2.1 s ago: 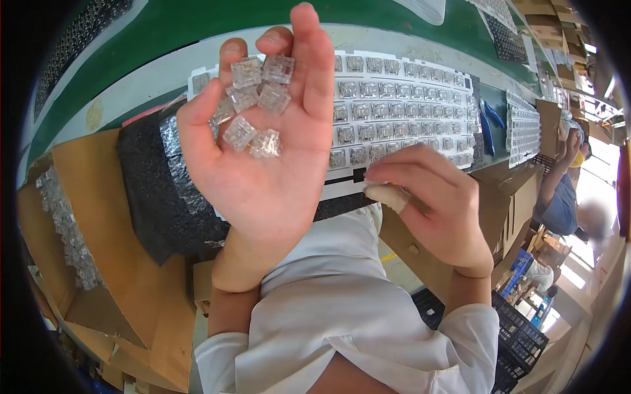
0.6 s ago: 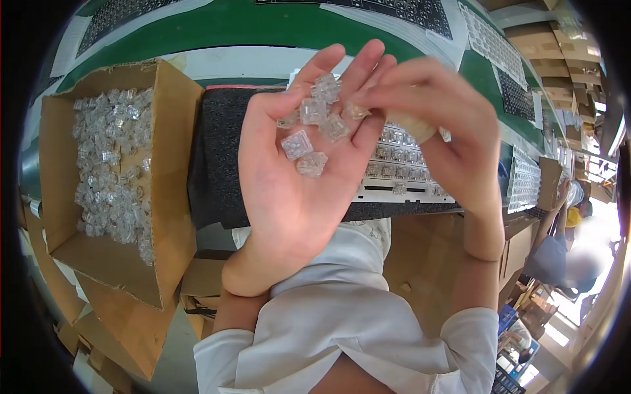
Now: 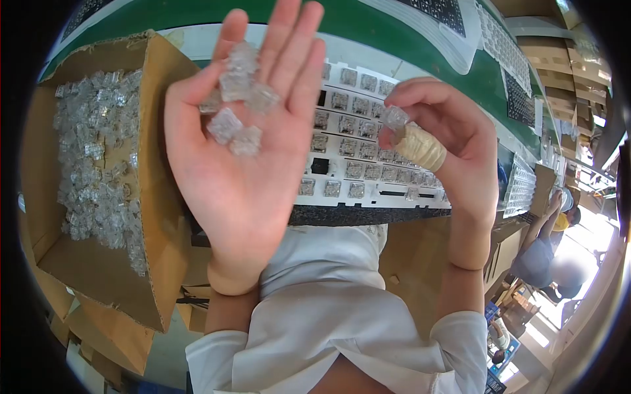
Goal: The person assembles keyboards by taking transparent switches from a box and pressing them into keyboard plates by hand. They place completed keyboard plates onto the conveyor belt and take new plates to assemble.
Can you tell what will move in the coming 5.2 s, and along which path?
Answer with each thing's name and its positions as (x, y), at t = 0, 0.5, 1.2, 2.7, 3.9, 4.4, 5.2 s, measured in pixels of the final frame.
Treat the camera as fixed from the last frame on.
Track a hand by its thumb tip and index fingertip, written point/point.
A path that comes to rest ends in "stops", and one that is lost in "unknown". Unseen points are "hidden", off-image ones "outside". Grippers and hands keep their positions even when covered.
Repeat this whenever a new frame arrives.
white keyboard plate with switches: (370, 143) (370, 143) (370, 143) (416, 148) (425, 152) stops
handful of transparent switches: (237, 101) (233, 103) (234, 112) (260, 105) (246, 85) (242, 153) (239, 170)
transparent switch: (395, 119) (340, 177) (367, 167) (341, 165) (335, 162) stops
transparent switch: hidden hidden hidden hidden (326, 80) (357, 103) hidden
left hand: (228, 65)/(244, 7) (214, 92)/(232, 41) (218, 104)/(238, 58) (237, 77)/(263, 38) (240, 56)/(239, 69) (269, 113)/(297, 108) (278, 122)/(293, 113)
right hand: (402, 138)/(395, 99) (345, 189)/(346, 166) (356, 175)/(358, 146) (364, 143)/(358, 121) (357, 97)/(342, 73) (392, 87)/(356, 45) (375, 109)/(364, 94)

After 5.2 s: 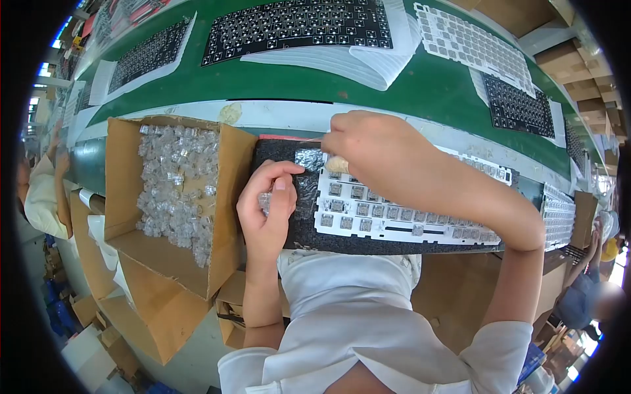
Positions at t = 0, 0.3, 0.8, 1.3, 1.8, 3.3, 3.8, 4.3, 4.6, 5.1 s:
white keyboard plate with switches: (424, 195) (424, 195) (425, 201) (448, 224) (505, 210) (210, 26) stops
white keyboard plate with switches: (558, 217) (558, 217) (558, 217) (558, 217) (558, 217) (565, 231) (583, 199) (428, 188) (426, 188) (429, 192)
handful of transparent switches: (265, 202) (261, 204) (296, 205) (329, 255) outside hidden hidden hidden hidden hidden
transparent switch: (418, 230) (418, 230) (415, 239) (435, 255) hidden hidden hidden hidden hidden hidden
transparent switch: (336, 205) (336, 205) (336, 219) hidden hidden hidden hidden hidden hidden hidden
left hand: (287, 176)/(299, 170) (284, 178)/(296, 173) (308, 186)/(313, 176) (347, 226)/(344, 226) (420, 348)/(475, 322) (354, 197)/(360, 203) (202, 307)/(209, 303) (243, 239)/(237, 185) (248, 223)/(242, 188) (248, 241)/(249, 193)
right hand: (355, 163)/(344, 154) (346, 167)/(340, 158) (347, 173)/(336, 146) (393, 198)/(383, 177) (497, 283)/(529, 274) (555, 271)/(567, 248) (597, 235)/(600, 222) (436, 263)/(417, 246) (472, 248)/(468, 230) (516, 234)/(532, 222)

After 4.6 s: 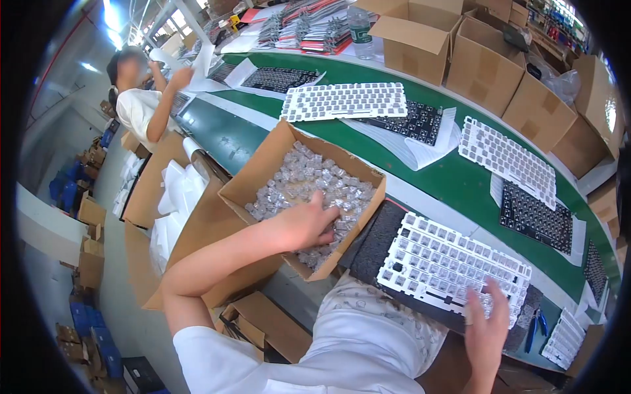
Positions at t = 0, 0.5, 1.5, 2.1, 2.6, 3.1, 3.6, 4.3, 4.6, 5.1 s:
white keyboard plate with switches: (454, 268) (454, 272) (461, 280) (461, 280) (461, 280) (461, 280) (484, 285) (509, 279) stops
handful of transparent switches: hidden hidden (460, 275) (485, 282) (487, 278) (489, 278) (499, 278) (515, 274) (517, 270) (519, 280)
transparent switch: hidden hidden (481, 279) (511, 286) (536, 276) (532, 272) (536, 279) (544, 275) (544, 275) (542, 282)
left hand: (327, 239)/(335, 215) (322, 248)/(340, 219) (461, 255)/(470, 260) (490, 278)/(494, 278) (486, 281)/(491, 279) (488, 281)/(492, 285) (497, 276)/(500, 277) (515, 268)/(514, 273) (518, 264)/(517, 269) (518, 274)/(518, 278)
right hand: (473, 310)/(473, 291) (510, 304)/(522, 290) (474, 282)/(493, 264) (499, 297)/(508, 274) (535, 282)/(536, 273) (536, 284)/(534, 271) (535, 285)/(535, 276) (545, 286)/(546, 273) (544, 285)/(545, 278) (546, 292)/(544, 284)

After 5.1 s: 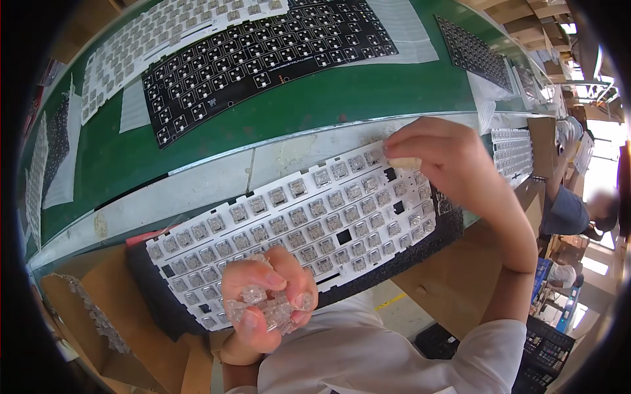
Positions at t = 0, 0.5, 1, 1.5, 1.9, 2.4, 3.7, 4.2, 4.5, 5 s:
handful of transparent switches: (268, 305) (289, 284) (297, 240) (289, 248) (278, 281) (271, 291) (292, 300) (289, 295) stops
transparent switch: (389, 153) (374, 163) (397, 147) stops
transparent switch: hidden hidden hidden (335, 230) (416, 182) (404, 174) hidden hidden (399, 175) (399, 175)
transparent switch: hidden hidden hidden hidden hidden hidden (317, 299) (362, 250) (421, 227) (409, 215)
left hand: (244, 319)/(274, 276) (278, 295)/(304, 252) (294, 238)/(306, 195) (275, 230)/(292, 201) (250, 279)/(274, 233) (237, 286)/(264, 247) (266, 278)/(280, 236) (266, 274)/(279, 239) (270, 277)/(276, 238) (269, 280)/(284, 238)
right hand: (414, 157)/(399, 150) (380, 173)/(376, 153) (352, 217)/(338, 199) (341, 238)/(324, 214) (423, 191)/(409, 171) (414, 183)/(407, 163) (324, 320)/(333, 285) (365, 266)/(349, 242) (427, 234)/(418, 219) (422, 219)/(415, 208)

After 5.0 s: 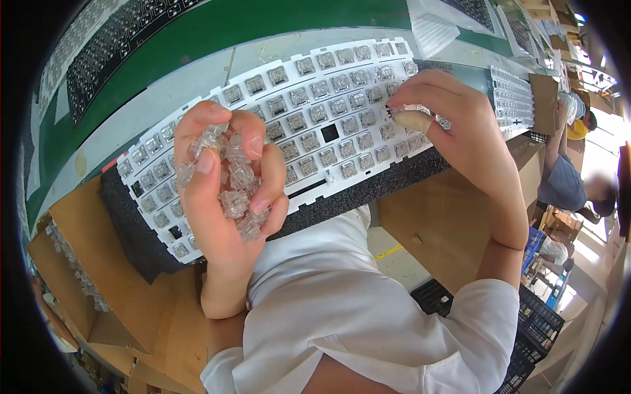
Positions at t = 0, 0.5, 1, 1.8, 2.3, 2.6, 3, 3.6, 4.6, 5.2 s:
white keyboard plate with switches: (279, 141) (279, 141) (279, 141) (266, 144) (261, 157) (261, 157) (271, 152) (204, 189) stops
handful of transparent switches: (227, 177) (225, 181) (219, 184) (210, 189) (189, 196) (178, 195) (180, 169) (162, 164) (174, 162) (188, 160)
transparent switch: (396, 111) (423, 116) (394, 113) (381, 116) (379, 122) (387, 123) (390, 119) hidden hidden hidden
transparent switch: hidden hidden hidden hidden hidden hidden (205, 197) hidden (355, 146) (333, 139)
transparent switch: hidden hidden hidden hidden hidden hidden (207, 213) hidden (192, 201) (208, 200)
right hand: (413, 118)/(402, 101) (434, 120)/(421, 99) (418, 122)/(402, 102) (405, 88)/(401, 68) (400, 123)/(390, 115) (407, 122)/(401, 113) (409, 94)/(404, 79) (221, 228)/(186, 221) (338, 173)/(331, 139) (335, 154)/(327, 141)

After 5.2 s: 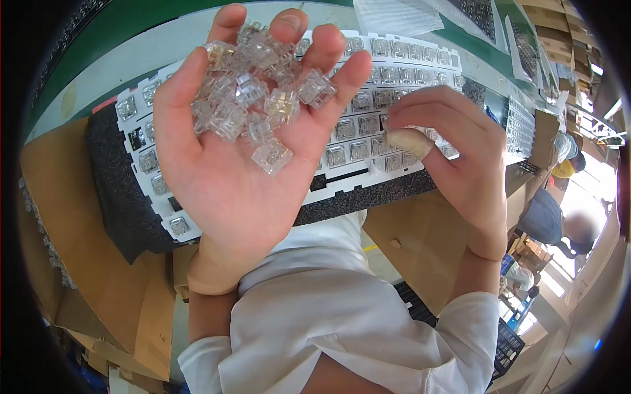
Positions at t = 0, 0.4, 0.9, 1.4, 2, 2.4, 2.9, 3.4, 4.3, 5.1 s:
white keyboard plate with switches: (311, 120) (311, 120) (295, 133) (249, 138) stops
handful of transparent switches: (256, 94) (251, 101) (237, 103) (177, 115) (86, 204) (91, 203) (81, 209) (88, 205) (83, 214) (142, 306)
transparent switch: (387, 123) (386, 123) (380, 122) (350, 129) (301, 144) (301, 144) hidden hidden hidden hidden
transparent switch: (271, 156) (264, 165) (237, 171) (230, 173) (324, 208) (294, 200) (283, 203) (281, 205) (194, 295) hidden
transparent switch: hidden hidden hidden hidden hidden hidden hidden hidden (113, 219) (162, 235)
left hand: (185, 72)/(211, 23) (191, 77)/(219, 24) (171, 94)/(204, 37) (112, 84)/(158, 11) (59, 212)/(55, 182) (66, 213)/(57, 179) (60, 211)/(56, 181) (62, 202)/(58, 176) (57, 208)/(47, 170) (133, 311)/(105, 265)
right hand: (403, 137)/(402, 122) (398, 135)/(403, 121) (411, 101)/(389, 77) (249, 203)/(255, 139) (324, 230)/(320, 193) (322, 212)/(303, 196) (313, 221)/(283, 202) (314, 203)/(289, 189) (127, 228)/(97, 195) (208, 257)/(176, 245)

